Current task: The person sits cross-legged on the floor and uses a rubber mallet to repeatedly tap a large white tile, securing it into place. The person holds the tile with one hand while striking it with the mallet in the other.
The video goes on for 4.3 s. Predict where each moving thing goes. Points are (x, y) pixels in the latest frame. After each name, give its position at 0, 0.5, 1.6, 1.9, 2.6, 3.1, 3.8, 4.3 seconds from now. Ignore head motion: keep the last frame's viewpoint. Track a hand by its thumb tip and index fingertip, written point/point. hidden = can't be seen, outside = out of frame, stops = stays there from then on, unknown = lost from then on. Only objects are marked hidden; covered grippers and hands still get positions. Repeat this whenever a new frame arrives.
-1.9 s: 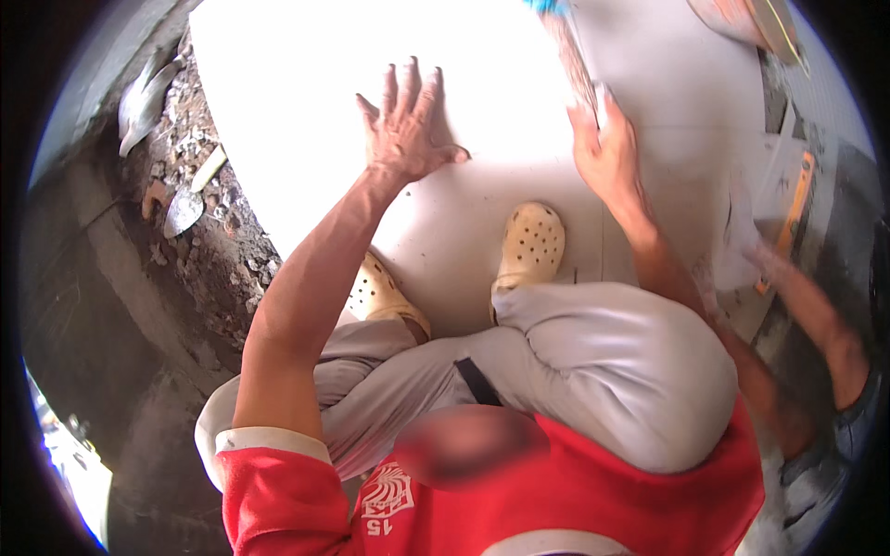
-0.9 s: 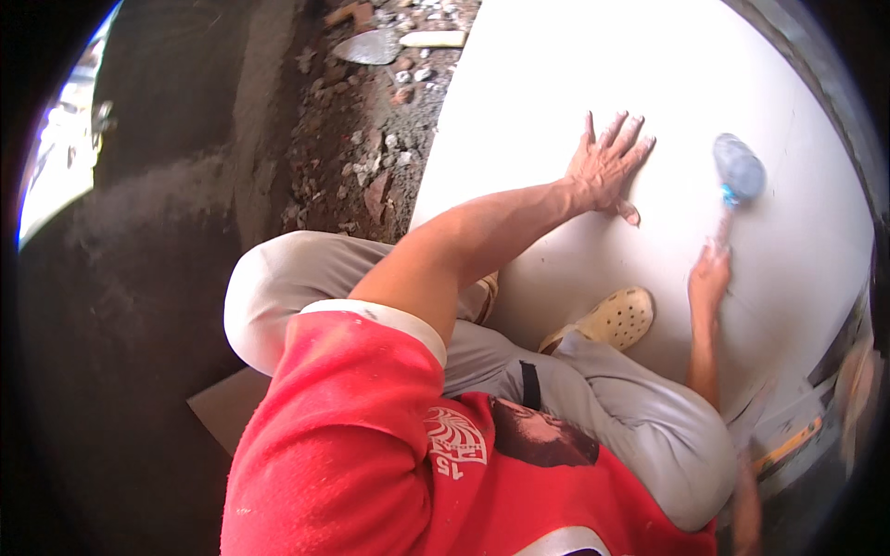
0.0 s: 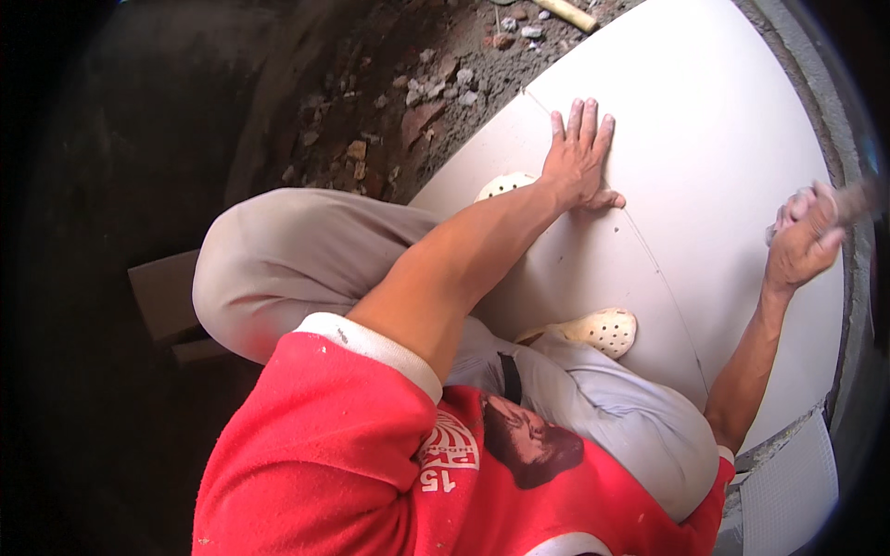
rubber mallet with wooden handle: (862, 197) hidden (745, 107) (828, 164) hidden hidden (854, 231) hidden
right hand: (805, 205)/(795, 196) (788, 195)/(787, 190) (754, 163)/(755, 176) (767, 174)/(767, 181) (809, 218)/(808, 204) (800, 225)/(792, 218) (782, 232)/(766, 235) (807, 209)/(796, 215)

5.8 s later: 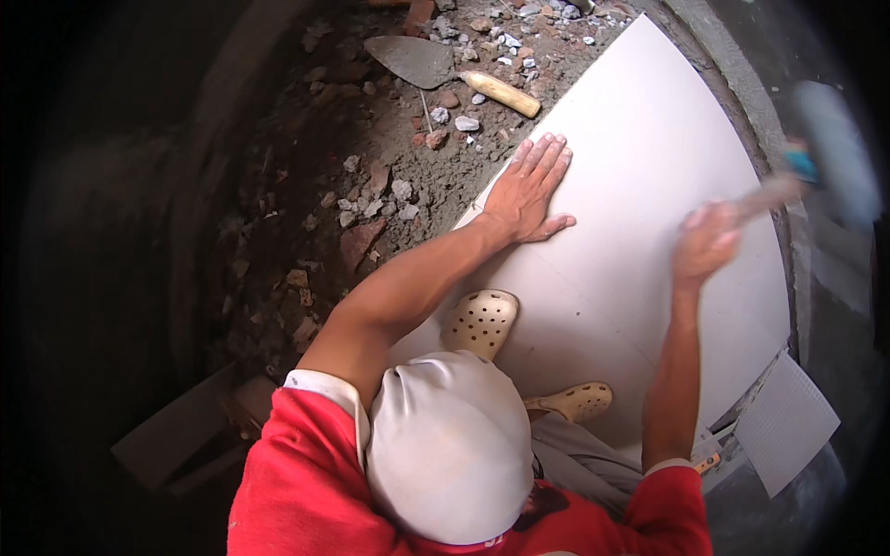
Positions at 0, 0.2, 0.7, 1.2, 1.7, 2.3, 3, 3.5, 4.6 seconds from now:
rubber mallet with wooden handle: (807, 174) (698, 109) (708, 119) (747, 144) (780, 206) (779, 289) (685, 272) (708, 275) (726, 298)
left hand: (574, 218)/(564, 150) (576, 211)/(566, 145) (575, 213)/(565, 148) (558, 246)/(551, 175) unknown
right hand: (709, 202)/(706, 201) (665, 196)/(670, 201) (681, 226)/(677, 232) (701, 245)/(692, 246) (708, 276)/(702, 269) (735, 354)/(730, 348) (647, 358)/(649, 355) (661, 331)/(662, 335) (685, 319)/(677, 319)

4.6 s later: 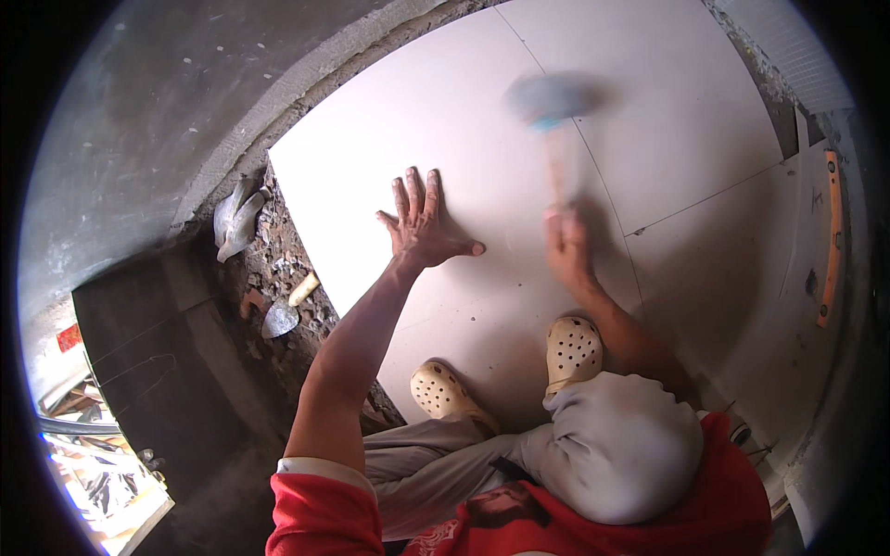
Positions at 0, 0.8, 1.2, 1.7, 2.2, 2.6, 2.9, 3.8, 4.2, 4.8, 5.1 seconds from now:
rubber mallet with wooden handle: (552, 120) (705, 96) (606, 125) (572, 139) (535, 144) (597, 13) (461, 133) (396, 30) (362, 118) (342, 144) (289, 16)
left hand: (480, 256)/(431, 174) (531, 271)/(469, 223) (534, 267)/(474, 215) (516, 272)/(468, 215) (523, 276)/(449, 223) (488, 287)/(411, 253) (483, 282)/(403, 257) (484, 282)/(407, 260) stops
right hand: (545, 201)/(554, 201) (670, 176)/(652, 170) (627, 232)/(633, 223) (610, 223)/(619, 207) (585, 224)/(589, 204) (595, 108)/(565, 111) (527, 210)/(539, 201) (432, 99)/(424, 103) (464, 175)/(474, 171) (433, 189)/(446, 178) (354, 113)/(368, 129)

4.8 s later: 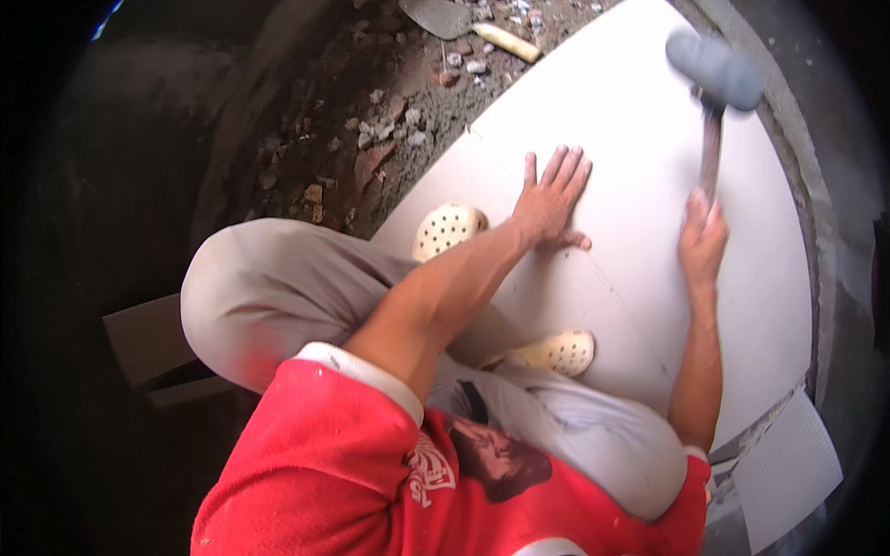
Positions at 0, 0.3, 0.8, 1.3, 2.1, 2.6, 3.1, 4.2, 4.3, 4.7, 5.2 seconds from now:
rubber mallet with wooden handle: (713, 100) hidden (818, 115) (746, 139) (852, 178) (784, 248) (725, 188) (714, 196) (762, 165) (711, 204) (803, 229)
left hand: (587, 249)/(584, 163) (586, 250)/(583, 162) (585, 255)/(582, 166) (584, 246)/(582, 155) (596, 239)/(598, 143) (653, 172)/(643, 107) (651, 165)/(638, 102) (632, 178)/(620, 124) stops
right hand: (690, 198)/(689, 200) (799, 193)/(772, 178) (770, 191)/(750, 189) (703, 229)/(696, 235) (791, 226)/(769, 222) (714, 253)/(723, 253) (701, 245)/(706, 251) (703, 250)/(714, 246) (718, 255)/(724, 251) (718, 262)/(724, 259) (731, 283)/(730, 279)

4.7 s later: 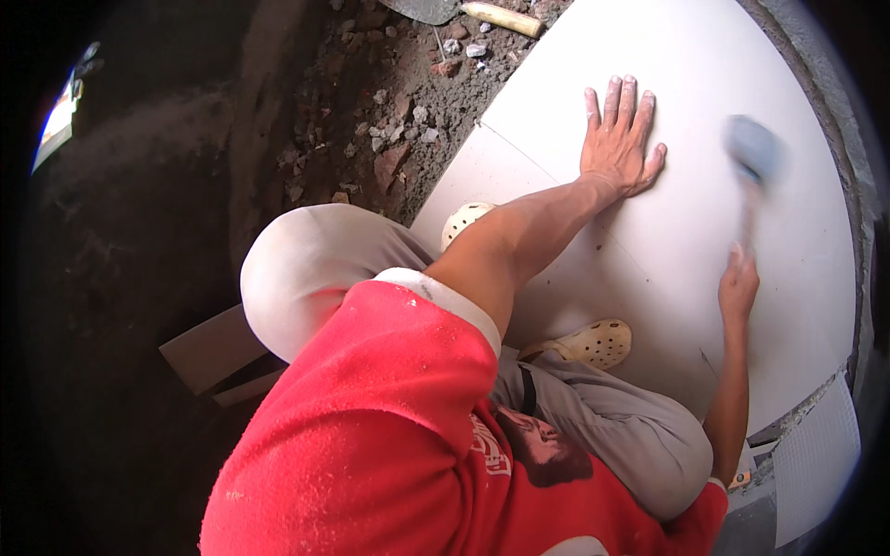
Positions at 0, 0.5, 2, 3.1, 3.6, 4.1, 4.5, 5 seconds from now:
rubber mallet with wooden handle: (751, 178) (848, 214) (782, 307) (824, 360) (856, 373) (855, 391) (856, 310) hidden
left hand: (661, 152)/(645, 96) (661, 151)/(645, 97) (677, 251)/(694, 196) (689, 211)/(704, 146) (687, 191)/(695, 123) (673, 165)/(662, 95) (674, 156)/(657, 88) (671, 153)/(653, 84)
right hand: (760, 245)/(766, 240) (773, 270)/(773, 262) (714, 342)/(720, 340) (759, 358)/(747, 344) (798, 353)/(784, 334) (796, 332)/(781, 315) (801, 313)/(778, 300) (801, 339)/(789, 325)

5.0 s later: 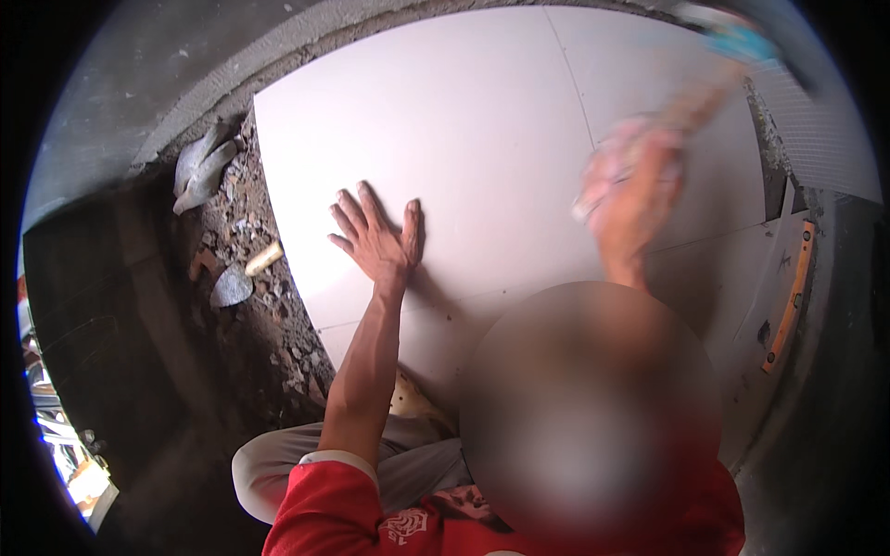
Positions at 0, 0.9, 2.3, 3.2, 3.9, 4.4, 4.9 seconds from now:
rubber mallet with wooden handle: (737, 61) (480, 160) (482, 174) (533, 187) (410, 99) (384, 152) (339, 117)
left hand: (415, 205)/(357, 187) (408, 202)/(348, 185) (458, 288)/(420, 216) (481, 293)/(425, 218) (431, 293)/(371, 259) (428, 284)/(372, 248) unknown
right hand: (625, 153)/(601, 165) (503, 250)/(510, 264) (540, 259)/(559, 262) (578, 252)/(577, 248) (496, 171)/(500, 160) (470, 175)/(476, 164) (427, 119)/(423, 102)

